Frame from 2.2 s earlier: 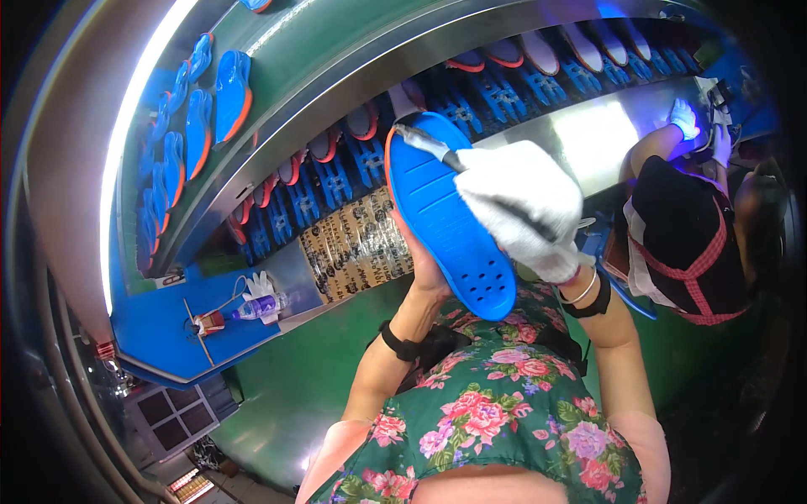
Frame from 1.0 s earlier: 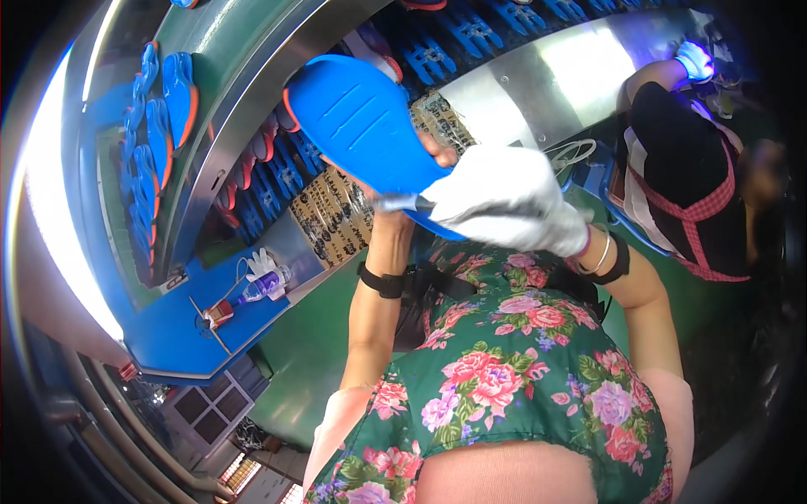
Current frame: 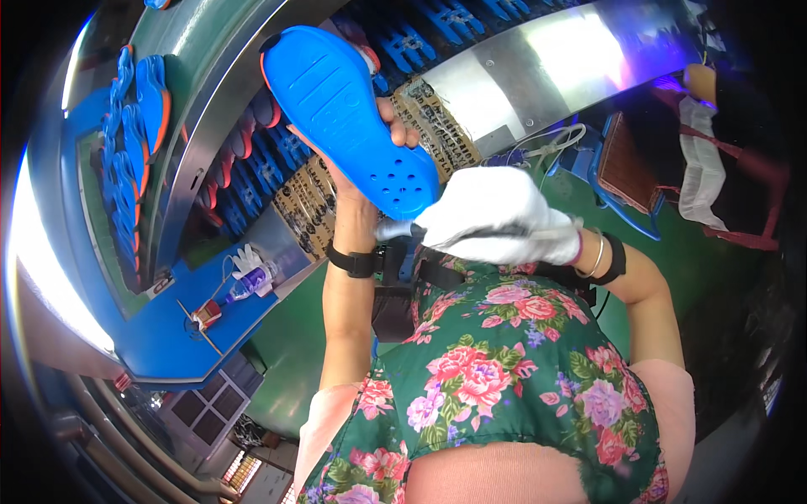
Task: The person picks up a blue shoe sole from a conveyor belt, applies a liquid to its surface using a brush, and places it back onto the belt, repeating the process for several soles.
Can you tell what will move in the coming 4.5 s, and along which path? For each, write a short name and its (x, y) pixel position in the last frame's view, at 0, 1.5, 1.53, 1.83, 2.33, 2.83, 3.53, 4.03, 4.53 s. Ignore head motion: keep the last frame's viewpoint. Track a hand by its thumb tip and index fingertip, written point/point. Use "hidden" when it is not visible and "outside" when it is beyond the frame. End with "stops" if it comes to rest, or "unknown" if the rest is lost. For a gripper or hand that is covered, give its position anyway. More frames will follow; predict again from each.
glue brush with black handle: (419, 231) (468, 145) (467, 142) (470, 124) (446, 111) (455, 94) (447, 131) (455, 182) (455, 201)
blue shoe sole with orange edge: (349, 126) (433, 135) (431, 134) (437, 127) (444, 117) (418, 113) (390, 91) (387, 84) (415, 76)
left hand: (283, 139)/(367, 90) (358, 146)/(430, 122) (348, 150)/(432, 122) (388, 153)/(448, 118) (421, 153)/(462, 123) (372, 127)/(437, 85) (341, 118)/(410, 60) (330, 119)/(426, 57) (348, 105)/(457, 75)
right hand: (449, 240)/(433, 231) (492, 161)/(487, 149) (491, 161)/(485, 149) (498, 169)/(490, 141) (472, 176)/(440, 151) (478, 147)/(472, 114) (473, 172)/(466, 158) (478, 199)/(474, 189) (482, 224)/(472, 217)

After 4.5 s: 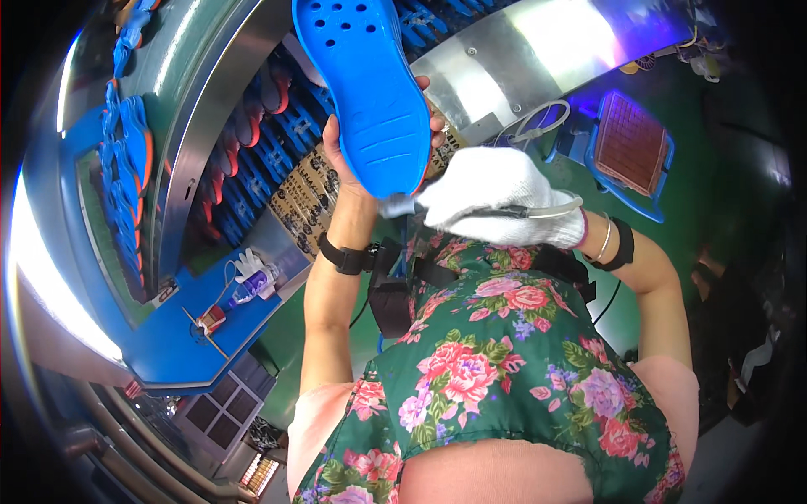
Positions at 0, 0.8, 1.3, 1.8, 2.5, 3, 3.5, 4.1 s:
glue brush with black handle: (420, 205) (429, 204) (422, 131) (467, 91) (428, 151) (446, 129) (490, 116) (376, 72)
blue shoe sole with orange edge: (369, 86) (428, 86) (389, 93) (262, 143) (153, 85) (144, 101) stops
blue shoe sole with orange edge: hidden hidden hidden hidden outside outside (247, 60) (398, 130)
left hand: (313, 119)/(420, 77) (346, 97)/(443, 84) (336, 105)/(410, 83) (220, 243)/(290, 110) (173, 105)/(129, 143) outside (283, 113)/(237, 88) (314, 137)/(385, 76)
right hand: (450, 226)/(438, 221) (458, 232)/(440, 232) (453, 143)/(441, 129) (493, 104)/(487, 86) (443, 151)/(435, 143) (464, 128)/(456, 119) (514, 122)/(505, 111) (419, 102)/(404, 70)

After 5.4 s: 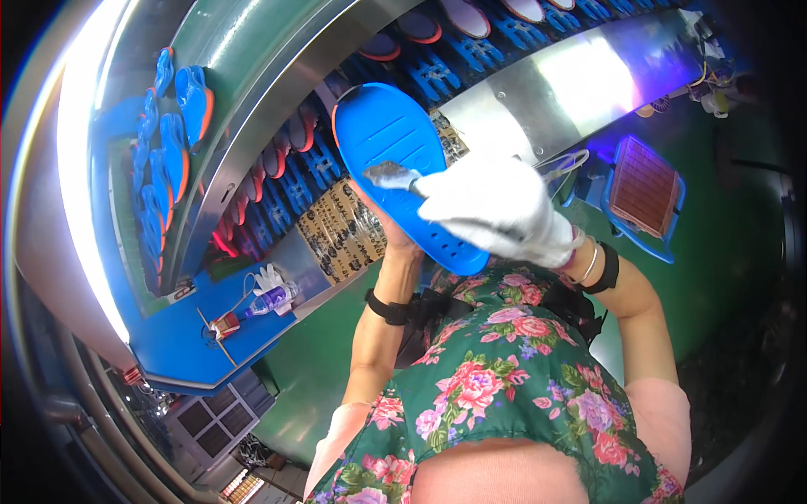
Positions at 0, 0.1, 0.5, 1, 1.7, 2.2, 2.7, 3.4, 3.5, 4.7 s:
glue brush with black handle: (417, 184) (416, 213) (421, 246) (436, 210) (450, 239) (460, 265) (487, 179) (454, 126) (449, 119) (428, 178)
blue shoe sole with orange edge: (406, 176) (402, 172) (381, 169) (376, 166) (421, 166) (436, 167) (464, 175) (439, 155) (440, 155) (398, 139)
left hand: (342, 187)/(386, 145) (345, 183)/(395, 142) (325, 183)/(421, 157) (318, 181)/(387, 133) (351, 142)/(447, 134) (382, 130)/(455, 135) (435, 170)/(457, 153) (396, 170)/(447, 138) (397, 169)/(449, 137) (374, 166)/(430, 121)
right hand: (445, 220)/(428, 210) (445, 245)/(431, 235) (447, 263)/(434, 253) (457, 244)/(449, 230) (477, 270)/(460, 263) (483, 268)/(473, 258) (505, 189)/(500, 178) (486, 157)/(475, 135) (481, 153)/(471, 131) (459, 191)/(447, 169)

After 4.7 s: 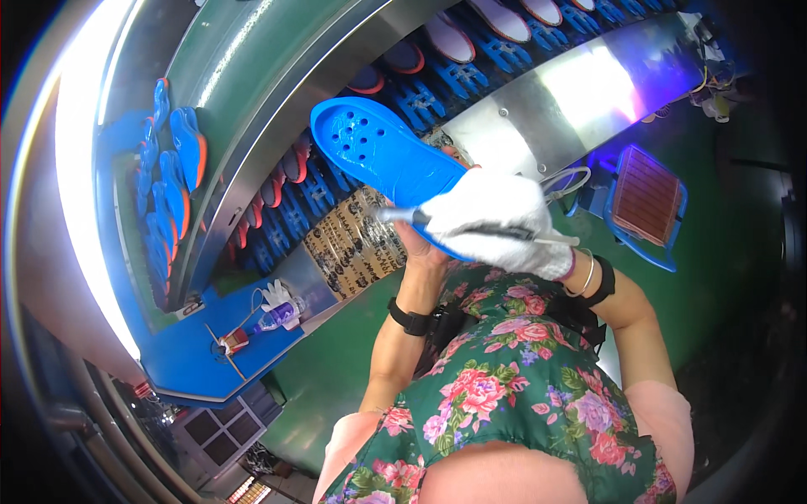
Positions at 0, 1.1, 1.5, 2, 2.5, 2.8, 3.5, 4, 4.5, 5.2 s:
glue brush with black handle: (421, 218) (444, 232) (446, 249) (455, 264) (447, 280) (445, 264) (455, 273) (467, 204) (475, 208) (511, 197)
blue shoe sole with orange edge: (395, 170) (387, 166) (411, 169) (450, 174) (434, 171) (415, 162) (394, 189) (216, 104) (211, 105) (194, 120)
left hand: (372, 198)/(426, 151) (350, 194)/(426, 147) (354, 189)/(445, 161) (392, 172)/(463, 168) (382, 168)/(457, 162) (366, 164)/(445, 150) (345, 211)/(413, 182) (195, 165)/(233, 114) (229, 117)/(165, 151) outside
right hand: (452, 229)/(439, 210) (465, 262)/(460, 253) (472, 273)/(461, 270) (488, 296)/(464, 293) (475, 293)/(465, 286) (468, 271)/(460, 263) (480, 271)/(473, 261) (482, 207)/(476, 196) (487, 210)/(483, 201) (522, 204)/(517, 194)

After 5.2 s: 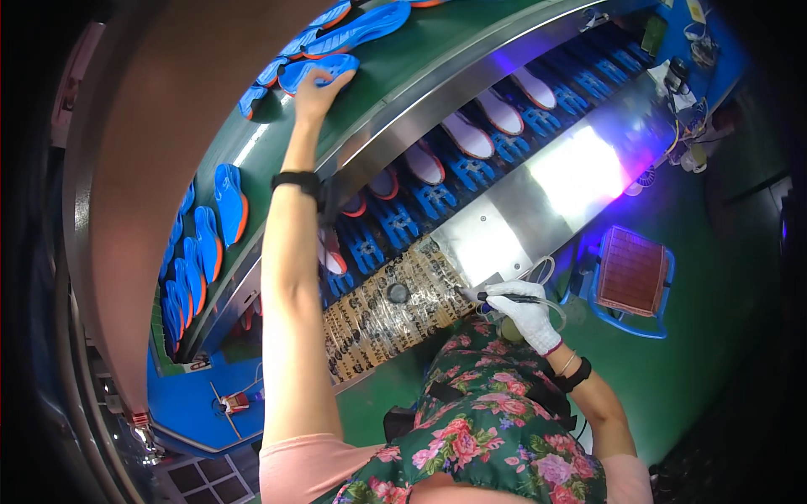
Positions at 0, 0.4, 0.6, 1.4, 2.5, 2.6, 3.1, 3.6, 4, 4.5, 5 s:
glue brush with black handle: (483, 296) (468, 306) (456, 291) (389, 267) (392, 310) (397, 326) (402, 319) (410, 355) (414, 359) (430, 351) (445, 292)
blue shoe sole with orange edge: (318, 73) (295, 216) (335, 271) (417, 305) (394, 287) (384, 288) (372, 282) (372, 285) (392, 280) (427, 280) (434, 281)
left hand: (349, 79)/(327, 79) (304, 249)/(280, 233) (335, 279)/(336, 256) (370, 305)/(417, 269) (346, 295)/(389, 266) (338, 298)/(389, 265) (330, 291)/(397, 273) (328, 290)/(386, 262) (343, 268)/(409, 252) (384, 244)/(439, 256) (420, 285)/(443, 279)
right hand: (491, 301)/(488, 293) (479, 310)/(475, 300) (472, 299)/(469, 291) (414, 313)/(392, 296) (416, 334)/(400, 327) (421, 337)/(409, 330) (423, 344)/(406, 339) (432, 364)/(419, 358) (437, 373)/(425, 367) (449, 363)/(440, 360) (459, 304)/(453, 294)

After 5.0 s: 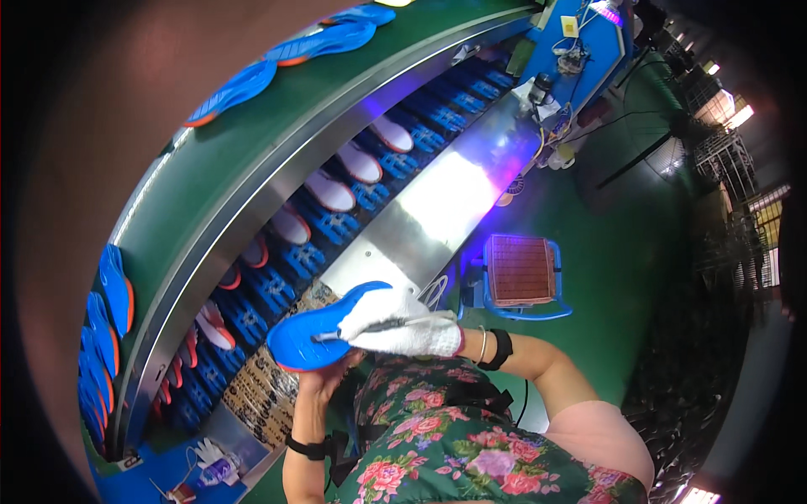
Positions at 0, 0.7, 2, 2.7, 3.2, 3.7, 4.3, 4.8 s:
glue brush with black handle: (343, 334) (331, 317) (280, 369) (295, 384) (307, 407) (319, 415) (331, 390) (323, 412)
blue shoe sole with orange edge: (328, 328) (316, 325) (270, 339) (256, 339) (272, 328) (300, 327) (330, 326) (294, 322)
left hand: (315, 335)/(336, 324) (293, 341)/(325, 307) (251, 362)/(282, 318) (233, 358)/(274, 312) (243, 351)/(296, 310) (254, 338)/(320, 320) (276, 327)/(332, 323) (249, 325)/(319, 303)
right hand: (360, 342)/(351, 333) (356, 335)/(346, 324) (303, 382)/(292, 372) (315, 393)/(306, 387) (330, 421)/(321, 418) (345, 430)/(329, 429) (358, 407)/(343, 405) (344, 414)/(333, 410)

